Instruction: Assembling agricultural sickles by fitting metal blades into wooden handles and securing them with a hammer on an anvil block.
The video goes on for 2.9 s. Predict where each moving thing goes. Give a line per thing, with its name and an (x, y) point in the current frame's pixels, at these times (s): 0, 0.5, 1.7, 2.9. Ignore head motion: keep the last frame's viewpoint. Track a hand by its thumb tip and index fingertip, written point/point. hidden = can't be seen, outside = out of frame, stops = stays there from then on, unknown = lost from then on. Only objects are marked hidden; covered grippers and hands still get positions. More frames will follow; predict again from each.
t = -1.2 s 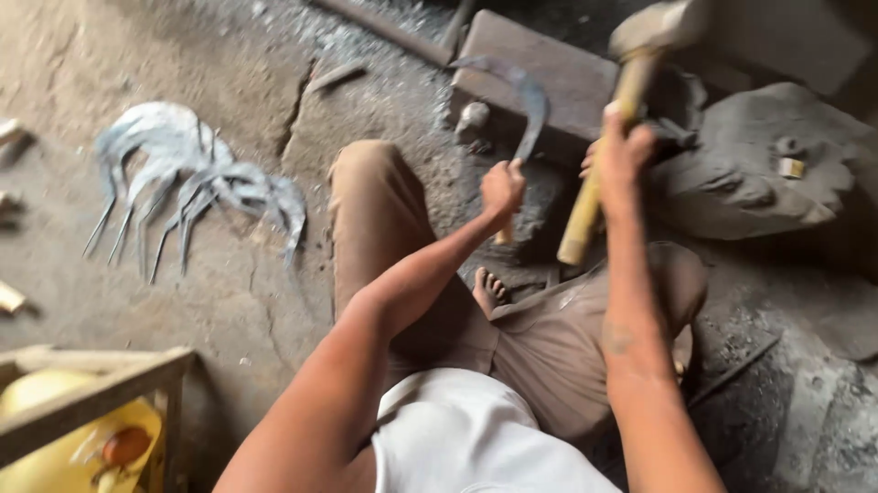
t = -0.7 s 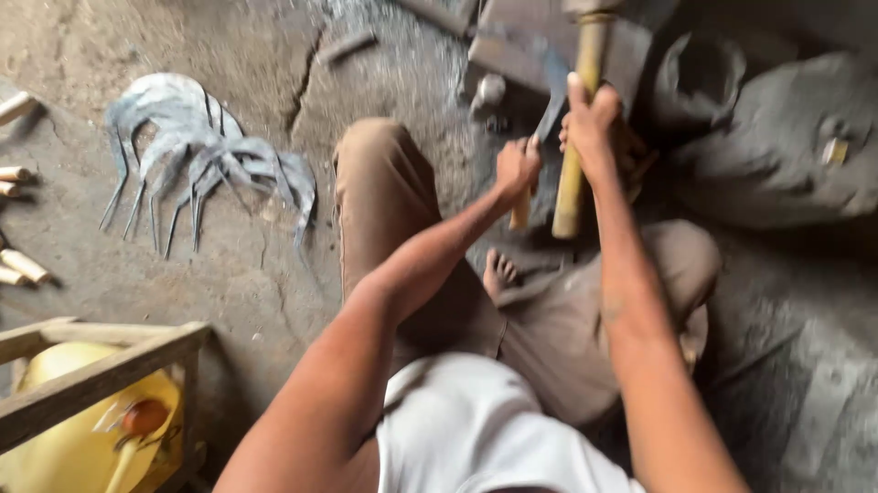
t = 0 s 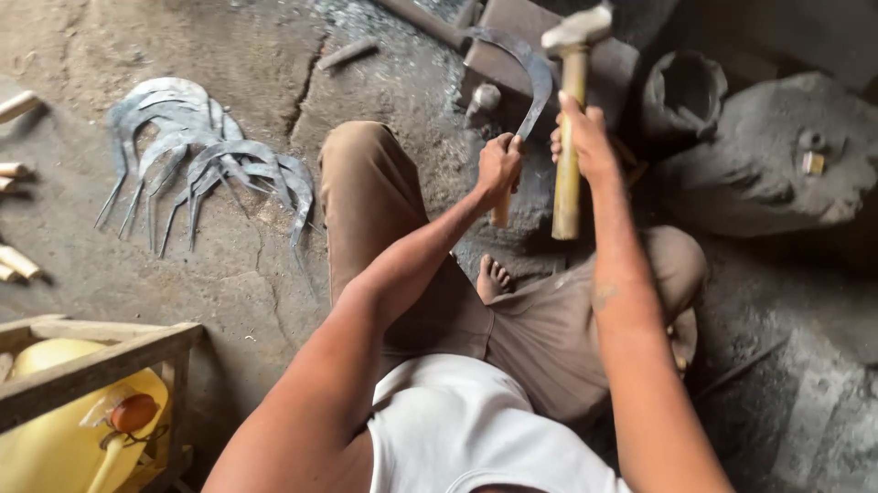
curved sickle with wooden handle: (532, 116) (538, 64) (506, 118) (510, 104)
hammer with yellowish wooden handle: (572, 96) (574, 116) (558, 93) (568, 56)
left hand: (521, 135)/(524, 154) (524, 93)/(533, 88) (502, 116)/(496, 141) (507, 108)/(508, 140)
right hand: (562, 91)/(565, 120) (522, 143)/(519, 123) (537, 114)/(545, 117) (552, 92)/(566, 85)

